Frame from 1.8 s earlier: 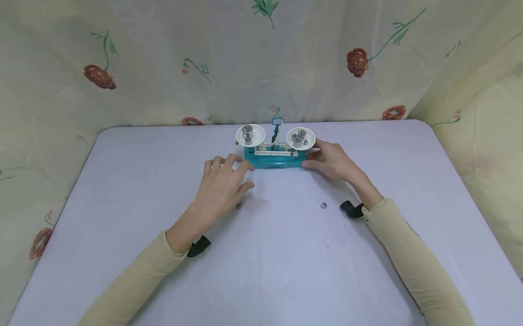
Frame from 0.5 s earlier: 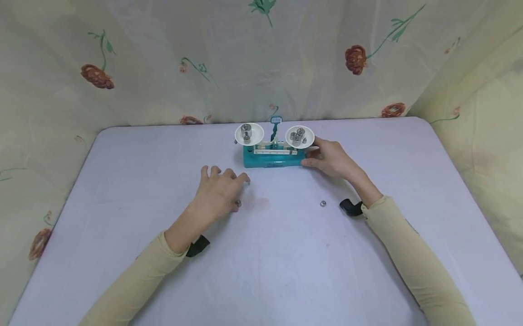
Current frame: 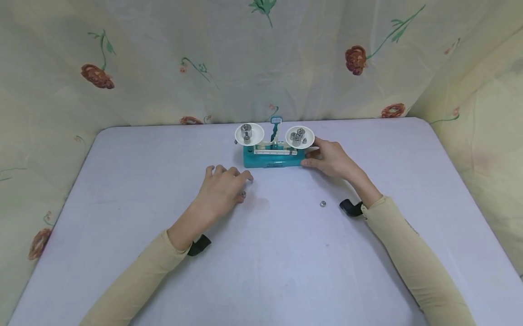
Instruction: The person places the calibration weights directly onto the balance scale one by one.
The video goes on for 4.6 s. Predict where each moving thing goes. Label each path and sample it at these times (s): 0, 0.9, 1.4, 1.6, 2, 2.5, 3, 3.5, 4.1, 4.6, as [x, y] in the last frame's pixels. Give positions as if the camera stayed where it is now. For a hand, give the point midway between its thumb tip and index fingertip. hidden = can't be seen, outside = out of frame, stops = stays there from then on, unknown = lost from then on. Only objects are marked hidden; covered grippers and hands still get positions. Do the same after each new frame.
small silver calibration weight: [244, 195] [246, 188] [247, 188] [248, 185] [250, 181] [251, 169] [249, 156] [250, 147] [251, 139] [256, 135]
left hand: [254, 188] [255, 188] [255, 186] [257, 184] [260, 181] [260, 170] [258, 157] [259, 150] [259, 141] [265, 138]

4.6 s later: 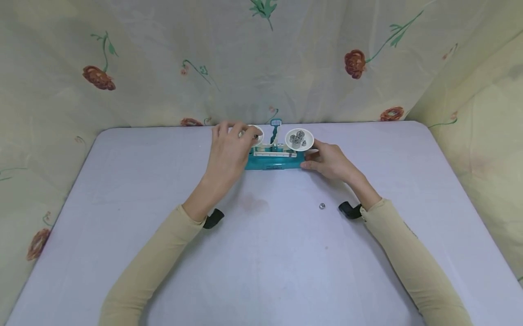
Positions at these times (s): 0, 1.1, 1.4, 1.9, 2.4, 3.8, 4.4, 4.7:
left hand: [265, 139] [264, 136] [265, 138] [265, 139] [264, 142] [296, 182] [314, 192] [319, 197]

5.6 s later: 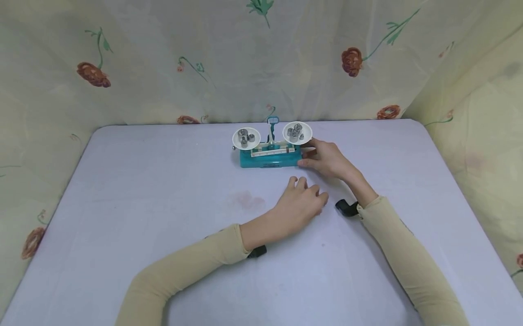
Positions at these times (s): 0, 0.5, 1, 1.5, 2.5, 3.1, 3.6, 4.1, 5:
left hand: [323, 201] [316, 199] [306, 197] [296, 191] [275, 160] [269, 153] [264, 146] [262, 144] unknown

